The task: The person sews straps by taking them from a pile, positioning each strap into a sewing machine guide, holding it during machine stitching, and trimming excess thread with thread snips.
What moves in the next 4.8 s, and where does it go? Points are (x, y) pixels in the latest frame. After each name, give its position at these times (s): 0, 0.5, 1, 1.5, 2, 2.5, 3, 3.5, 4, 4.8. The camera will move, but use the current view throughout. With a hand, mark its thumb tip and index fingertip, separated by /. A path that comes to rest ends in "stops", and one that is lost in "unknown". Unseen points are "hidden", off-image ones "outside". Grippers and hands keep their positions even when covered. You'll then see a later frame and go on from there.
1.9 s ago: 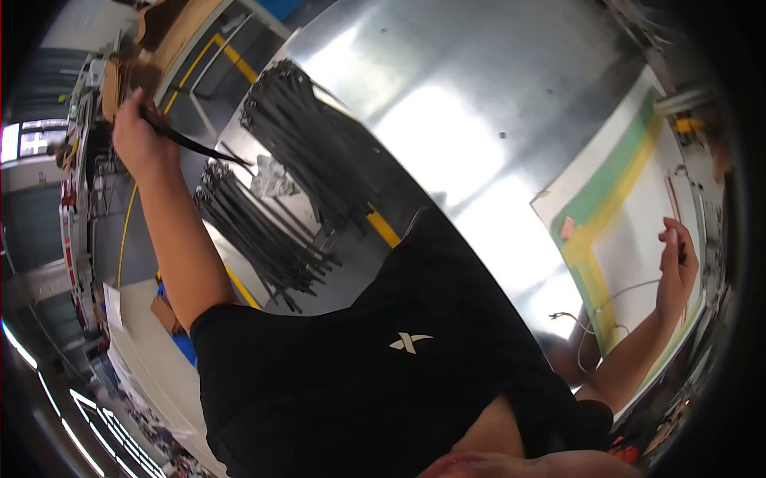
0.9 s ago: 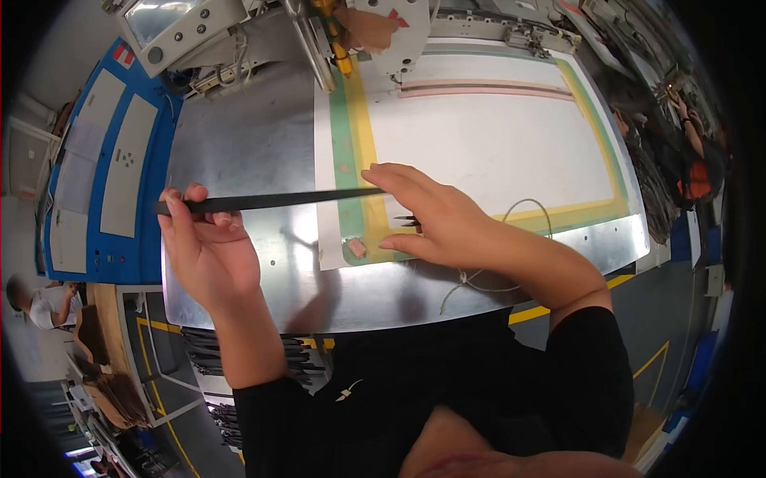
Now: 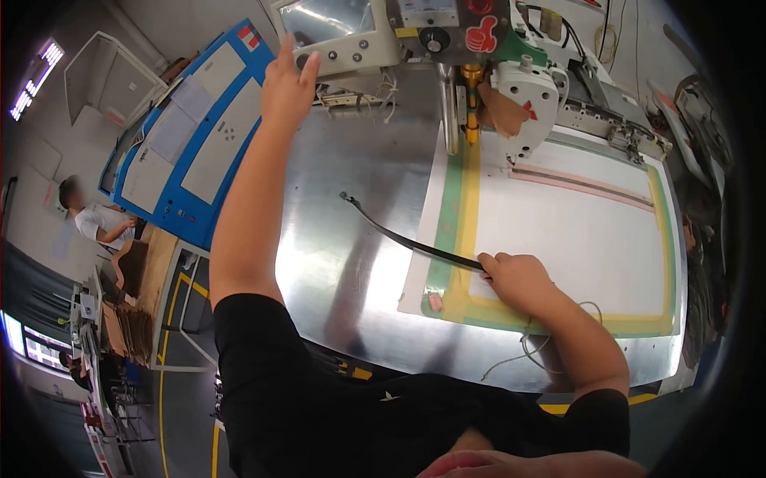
black strap with metal clasp: (443, 256) (443, 252) (484, 249) (529, 233) (553, 225) (587, 195) (584, 179) stops
black thread snips on a cord: (486, 277) (488, 275) (509, 265) (581, 252) (552, 242) (537, 194) (539, 192) stops
left hand: (319, 58)/(288, 40) (323, 57)/(290, 43) (324, 55)/(292, 40) (392, 164)/(383, 144) (474, 214)/(469, 204) (510, 185)/(504, 178) (500, 188)/(494, 163) (497, 176)/(512, 167) (497, 174)/(514, 168) (499, 181)/(515, 168)
right hand: (489, 275)/(489, 267) (486, 274)/(489, 266) (512, 264)/(510, 261) (583, 252)/(580, 241) (548, 242)/(546, 225) (542, 189)/(530, 176) (542, 186)/(536, 178) (539, 181)/(532, 175) (538, 181)/(531, 178) (539, 182)/(532, 181)

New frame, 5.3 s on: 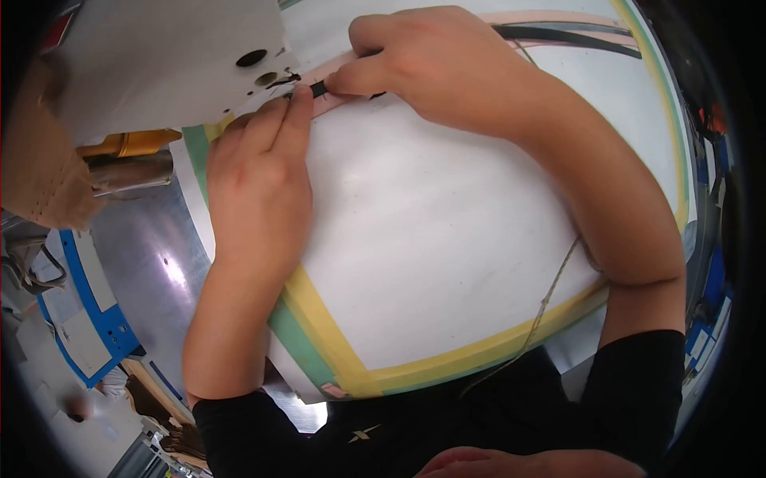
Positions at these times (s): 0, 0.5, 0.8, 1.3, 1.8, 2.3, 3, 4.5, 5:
black strap with metal clasp: (503, 32) (506, 37) (502, 39) (514, 11) (461, 10) (467, 22) (487, 20) (511, 13) (516, 14)
left hand: (282, 146)/(301, 90) (280, 149)/(305, 95) (287, 150)/(307, 97) (275, 133)/(302, 79) (267, 127)/(299, 64) (275, 137)/(304, 76) (268, 140)/(296, 75) (274, 138)/(301, 71) (272, 135)/(297, 73)
right hand: (383, 78)/(364, 80) (382, 88)/(367, 87) (375, 89)/(358, 90) (360, 63)/(357, 47) (400, 30)/outside (545, 21)/outside (623, 16)/(649, 13) (645, 46)/(629, 23) (648, 51)/(631, 35)

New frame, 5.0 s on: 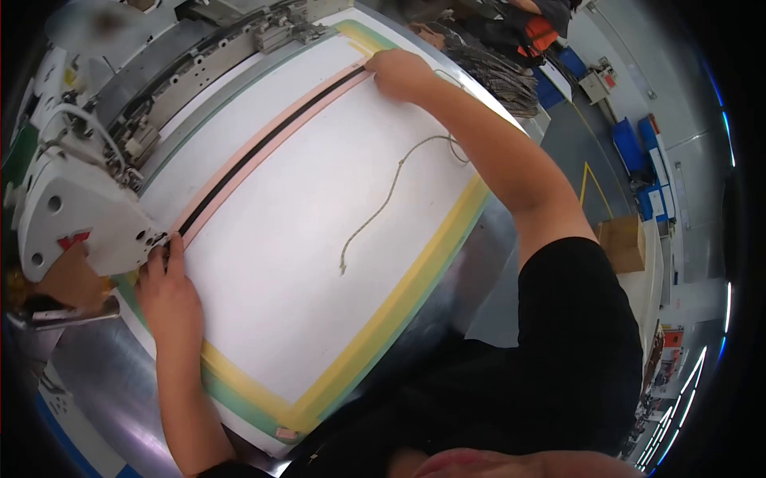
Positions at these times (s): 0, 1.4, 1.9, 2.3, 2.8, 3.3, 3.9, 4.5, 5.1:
black strap with metal clasp: (263, 142) (222, 182) (243, 158) (247, 152) (247, 151) (249, 151) (243, 156) (228, 167) (229, 167)
black thread snips on a cord: hidden (251, 178) (216, 251) (211, 250) stops
left hand: (172, 276)/(170, 237) (193, 272)/(165, 248) (200, 275)/(175, 254) (204, 271)/(171, 245) (212, 271)/(168, 245) (208, 272)/(166, 243) stops
right hand: (386, 74)/(372, 71) (255, 174)/(244, 169) (229, 238)/(207, 218) (227, 237)/(222, 229) (225, 239)/(216, 226) (225, 245)/(225, 236) (223, 243)/(220, 234) (222, 238)/(210, 226) (219, 241)/(209, 229)

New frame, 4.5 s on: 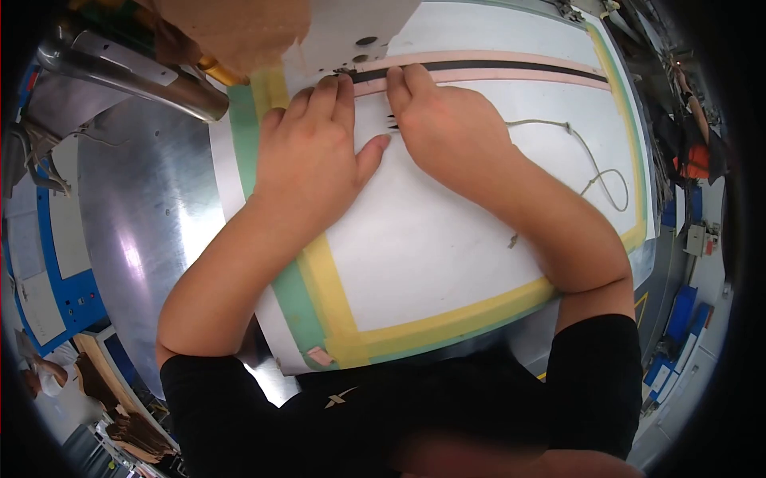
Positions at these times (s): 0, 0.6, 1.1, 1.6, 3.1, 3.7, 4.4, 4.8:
black strap with metal clasp: (491, 63) (493, 64) (490, 64) (528, 65) (482, 64) (482, 70) (464, 75) (461, 83)
black thread snips on a cord: (395, 122) (394, 121) (394, 121) (394, 117) (529, 94) (553, 103) (562, 101) (566, 110)
left hand: (373, 141)/(344, 81) (373, 141)/(342, 80) (373, 143)/(345, 81) (403, 135)/(388, 80) (467, 128)/(425, 68) (519, 137)/(480, 73) (518, 130)/(480, 75) (534, 136)/(498, 83)
right hand: (420, 120)/(415, 98) (416, 120)/(413, 100) (418, 118)/(415, 101) (423, 118)/(420, 91) (548, 102)/(531, 75) (570, 110)/(560, 84) (580, 110)/(565, 82) (585, 118)/(570, 85)

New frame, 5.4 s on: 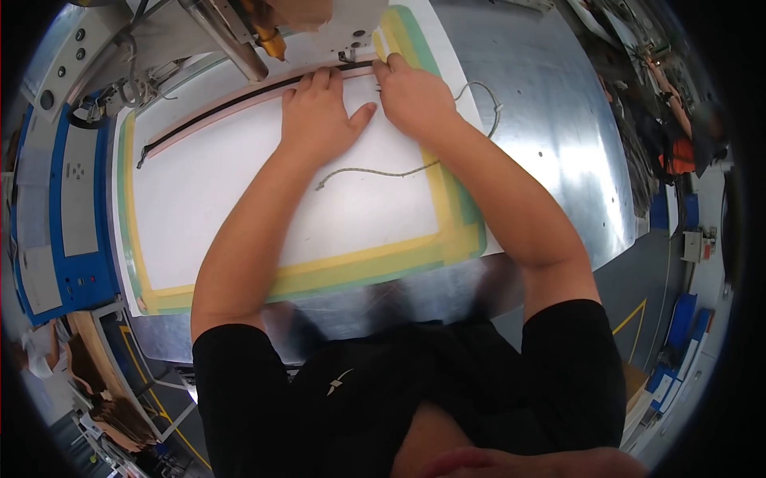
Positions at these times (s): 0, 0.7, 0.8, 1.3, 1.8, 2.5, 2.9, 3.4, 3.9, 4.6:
black strap with metal clasp: (249, 96) (242, 97) (236, 100) (264, 90) (274, 87) (265, 87) (257, 87) (272, 84) (352, 62) (445, 50)
black thread snips on a cord: (379, 88) (373, 95) (372, 93) (411, 82) (412, 63) (407, 52) (393, 68) (389, 66) (475, 61) (435, 60)
left hand: (366, 107)/(334, 72) (366, 105)/(340, 69) (365, 106)/(339, 69) (344, 104)/(319, 74) (358, 105)/(330, 73) unknown
right hand: (390, 92)/(382, 66) (379, 100)/(373, 72) (379, 97)/(372, 70) (423, 84)/(411, 61) (412, 74)/(415, 56) (417, 67)/(409, 49) (410, 71)/(405, 61) (409, 74)/(405, 67) (481, 67)/(477, 57) (452, 63)/(445, 61)

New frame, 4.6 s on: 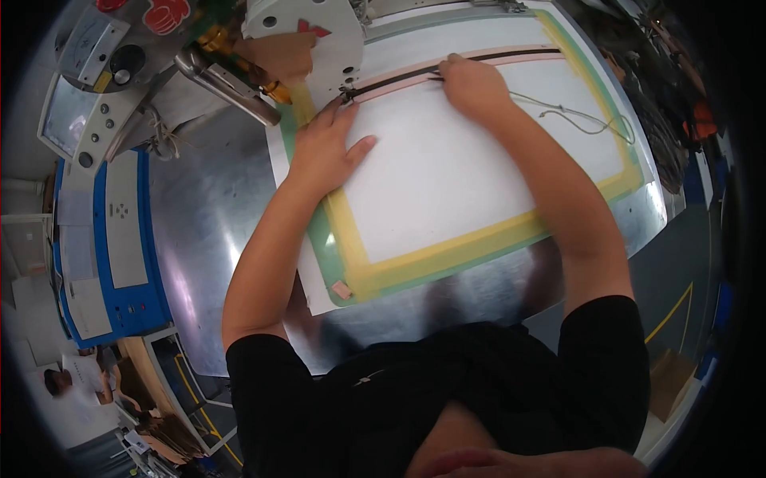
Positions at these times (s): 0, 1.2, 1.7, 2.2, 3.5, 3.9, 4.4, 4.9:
black strap with metal clasp: (445, 66) (420, 72) (440, 66) (441, 69) (442, 67) (454, 63) (454, 61) (426, 68)
black thread snips on a cord: (439, 76) (383, 106) (379, 107) (379, 108) (378, 108) (378, 106) (419, 91) (418, 90)
left hand: (371, 140)/(350, 104) (363, 114)/(348, 93) (362, 117)/(345, 96) (363, 118)/(347, 97) (363, 120)/(347, 96) (368, 119)/(343, 93) (371, 116)/(346, 94) (379, 117)/(351, 96)
right hand: (455, 76)/(449, 75) (398, 103)/(388, 101) (394, 104)/(384, 98) (390, 104)/(386, 97) (393, 105)/(388, 99) (398, 105)/(386, 93) (439, 89)/(423, 77) (436, 89)/(423, 74)

